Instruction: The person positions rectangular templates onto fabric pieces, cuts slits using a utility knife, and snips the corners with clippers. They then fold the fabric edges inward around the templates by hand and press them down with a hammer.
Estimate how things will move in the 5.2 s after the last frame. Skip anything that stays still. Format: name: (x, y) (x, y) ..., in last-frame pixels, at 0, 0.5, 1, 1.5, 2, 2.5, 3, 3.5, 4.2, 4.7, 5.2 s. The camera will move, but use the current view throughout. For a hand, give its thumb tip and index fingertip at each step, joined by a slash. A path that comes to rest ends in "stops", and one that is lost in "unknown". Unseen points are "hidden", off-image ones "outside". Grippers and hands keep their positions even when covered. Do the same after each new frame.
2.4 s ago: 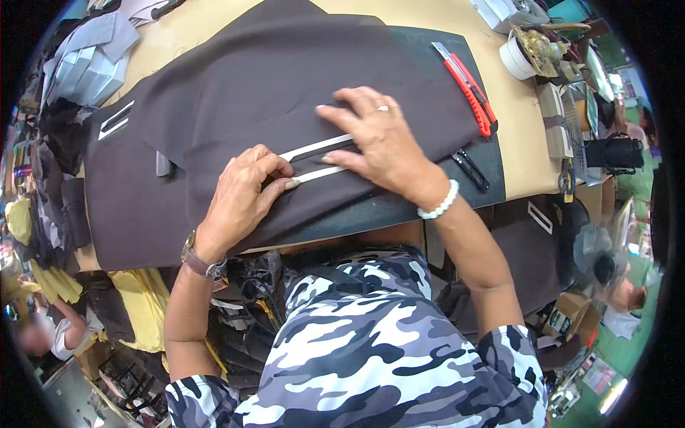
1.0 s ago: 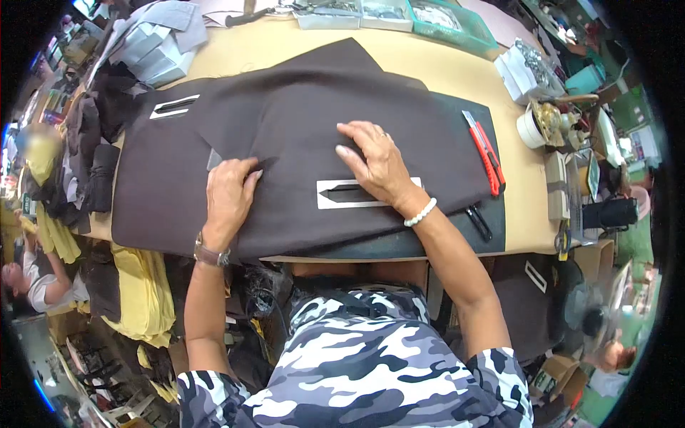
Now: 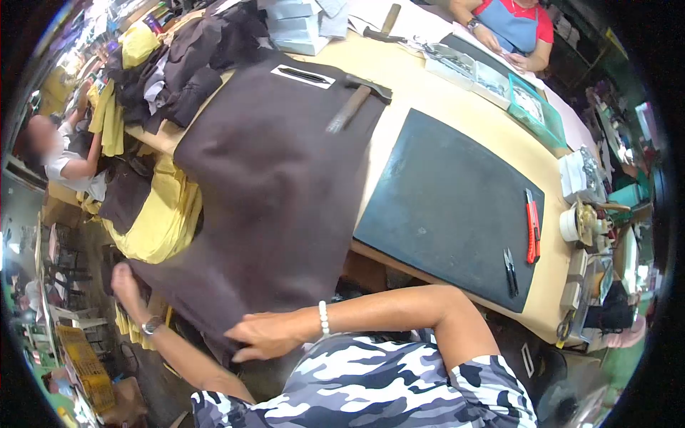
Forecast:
dark brown fabric panel with rectangular template: (252, 267) (225, 163) (290, 123) stops
hammer with dark handle: (354, 103) (354, 103) hidden hidden hidden (411, 100) (349, 118) (358, 114) stops
dark brown fabric panel with rectangular template: (530, 358) (530, 358) (530, 358) (530, 358) (530, 358) (530, 358) (530, 358) (530, 358) (530, 358) (544, 390) (567, 394)
left hand: (124, 263)/(127, 258) (153, 89)/(155, 87) (261, 57)/(241, 48) (259, 95)/(241, 86) (316, 76)/(296, 66) unknown
right hand: (239, 360)/(239, 340) (312, 126)/(313, 110) (374, 82)/(385, 71) (370, 85)/(385, 74) (386, 93)/(393, 78) (444, 86)/(450, 66) (384, 108)/(384, 84) (505, 262)/(532, 250) (506, 343)/(515, 347) (520, 399)/(514, 392) (521, 421)/(537, 419)

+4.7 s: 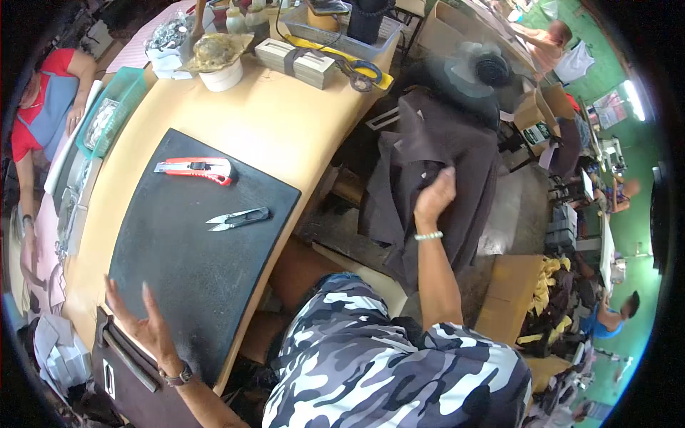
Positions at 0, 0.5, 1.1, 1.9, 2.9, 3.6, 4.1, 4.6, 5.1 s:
dark brown fabric panel with rectangular template: (433, 182) (430, 235) (289, 313) (224, 311) (246, 379) (180, 328) (165, 333) stops
black thread clippers: (239, 218) (239, 218) (239, 218) (239, 218) (239, 218) (239, 218) (233, 220) (229, 251) (247, 213)
left hand: (140, 288)/(105, 277) (391, 297)/(386, 246) (179, 356)/(217, 307) (60, 380)/(55, 323) unknown
right hand: (448, 167)/(434, 169) (475, 239)/(489, 190) (282, 308)/(231, 230) (133, 375)/(144, 363) outside (183, 278)/(173, 270) (235, 223)/(229, 204) (230, 256)/(221, 248) (246, 217)/(244, 209)

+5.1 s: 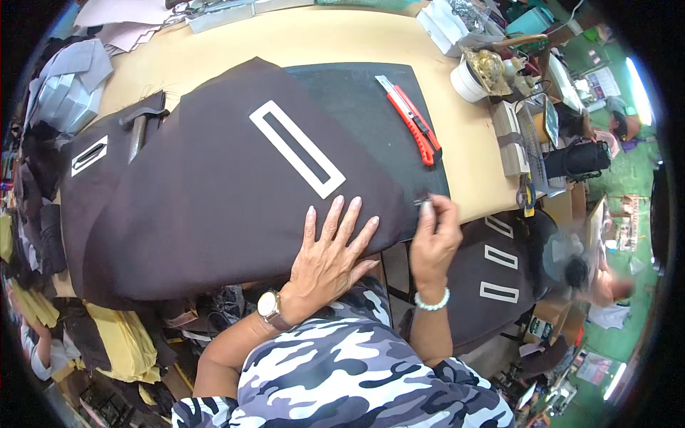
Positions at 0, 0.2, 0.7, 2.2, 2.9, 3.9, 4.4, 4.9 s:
dark brown fabric panel with rectangular template: (236, 193) (236, 193) hidden (225, 190) (223, 193) (234, 198) (239, 197) (253, 182)
black thread clippers: (424, 202) (428, 181) (446, 181) hidden hidden hidden hidden (410, 208)
red utility knife: (411, 121) (411, 121) (411, 121) (318, 142) (313, 135) (337, 153) (364, 184) (423, 118)
right hand: (427, 207)/(430, 199) (430, 191)/(430, 186) (456, 198)/(459, 190) (335, 163)/(321, 127) (334, 160)/(319, 125) (368, 173)/(346, 147) (397, 207)/(377, 174) (430, 137)/(436, 133)

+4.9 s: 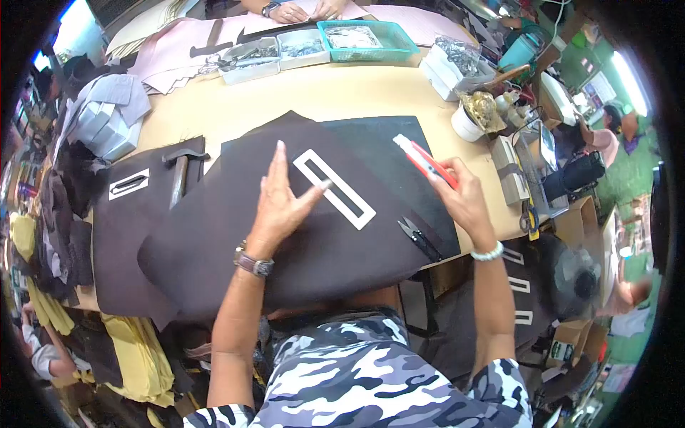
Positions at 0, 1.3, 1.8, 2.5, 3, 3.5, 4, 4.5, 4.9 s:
dark brown fabric panel with rectangular template: (289, 219) (289, 245) (299, 248) (301, 247) (324, 256) (325, 258) stops
black thread clippers: (420, 240) (344, 202) (348, 228) (338, 219) (345, 228) (352, 230) (355, 225) (365, 252) (360, 221)
left hand: (327, 187)/(278, 144) (271, 181)/(279, 192) (305, 196)/(308, 193) (310, 205)/(314, 202) (319, 205)/(322, 200) (324, 213)/(329, 208) (332, 214)/(335, 211) (341, 219)/(346, 213) (332, 226)/(340, 221)
right hand: (432, 178)/(438, 174) (348, 205)/(340, 198) (353, 218)/(349, 217) (341, 214)/(345, 212) (355, 235)/(356, 232) (359, 228)/(364, 222) (360, 228)/(365, 226) (372, 239)/(357, 220) (360, 218)/(354, 206)

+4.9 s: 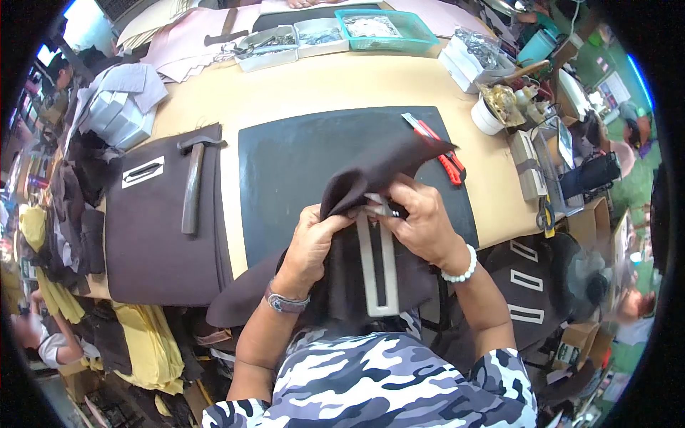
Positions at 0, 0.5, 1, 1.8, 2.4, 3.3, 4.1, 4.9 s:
dark brown fabric panel with rectangular template: (348, 251) (344, 243) (308, 268) (187, 267) (269, 217) (265, 215) (274, 229) (277, 222)
black thread clippers: (383, 211) (420, 215) (378, 257) (420, 195) (372, 226) (367, 209) (369, 220) (372, 216)
left hand: (355, 215)/(362, 210) (351, 200)/(354, 194) (319, 242)/(330, 151) (191, 190)/(170, 191) (325, 179)/(324, 172) (338, 195)/(343, 191) (343, 207)/(341, 199) (349, 200)/(343, 189)
right hand: (383, 208)/(378, 195) (392, 214)/(396, 197) (380, 260)/(376, 250) (427, 195)/(412, 187) (381, 215)/(372, 214) (369, 201)/(376, 200) (379, 215)/(378, 220) (378, 209)/(380, 213)

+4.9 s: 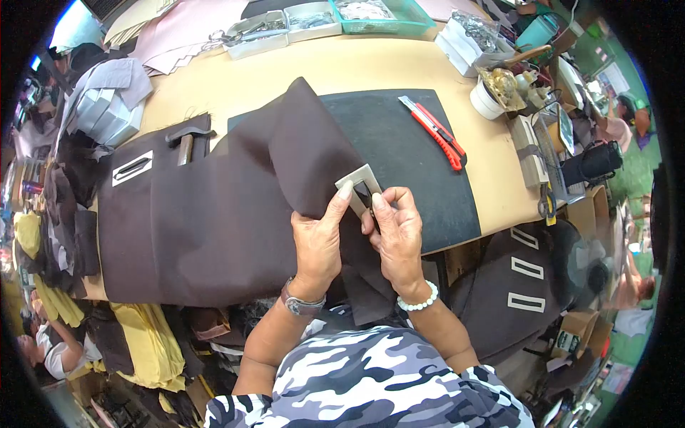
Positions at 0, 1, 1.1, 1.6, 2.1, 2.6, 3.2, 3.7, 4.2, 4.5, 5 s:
dark brown fabric panel with rectangular template: (268, 214) (275, 213) (274, 212) (269, 217) (255, 220) (271, 228) (271, 225) (267, 224) (267, 227) (263, 231) (257, 236)
black thread clippers: (369, 204) (449, 201) stops
left hand: (344, 188)/(337, 177) (356, 196)/(354, 182) (355, 199)/(352, 183) (327, 183)/(326, 172) (316, 193)/(318, 176) (251, 232)/(228, 216) (342, 231)/(340, 225) (334, 235)/(340, 226) (336, 234)/(338, 225) (312, 238)/(307, 230) (293, 242)/(286, 233)
right hand: (376, 197)/(379, 201) (372, 196)/(372, 192) (368, 195)/(374, 190) (374, 178)/(372, 161) (359, 213)/(361, 177) (385, 227)/(377, 192) (379, 225)/(371, 201) (390, 240)/(385, 222) (352, 224)/(355, 178) (367, 222)/(375, 173) (342, 225)/(343, 176)

